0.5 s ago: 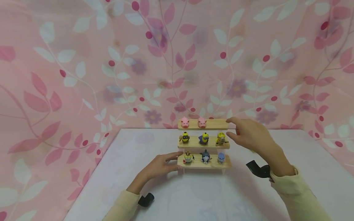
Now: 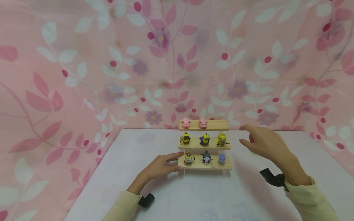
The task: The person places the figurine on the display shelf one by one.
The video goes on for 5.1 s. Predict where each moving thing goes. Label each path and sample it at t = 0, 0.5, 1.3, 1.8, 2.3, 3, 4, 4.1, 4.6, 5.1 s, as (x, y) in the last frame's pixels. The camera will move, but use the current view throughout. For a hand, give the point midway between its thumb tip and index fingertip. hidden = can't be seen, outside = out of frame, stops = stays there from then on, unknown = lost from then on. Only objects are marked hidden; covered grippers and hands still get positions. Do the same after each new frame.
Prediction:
white and yellow bunny figurine: (258, 146) (258, 146) (257, 146) (257, 146) (257, 146) (259, 146) (254, 135) (252, 133) (241, 125) (229, 121)
right hand: (240, 136) (250, 142) (258, 146) (258, 147) (258, 148) (259, 150) (252, 138) (251, 136) (241, 127) (230, 123)

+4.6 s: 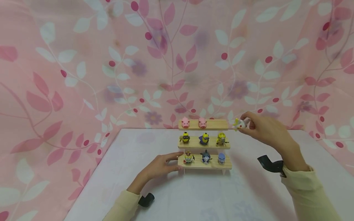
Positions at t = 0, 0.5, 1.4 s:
white and yellow bunny figurine: (240, 124) (229, 120) hidden
right hand: (240, 127) (229, 123) unknown

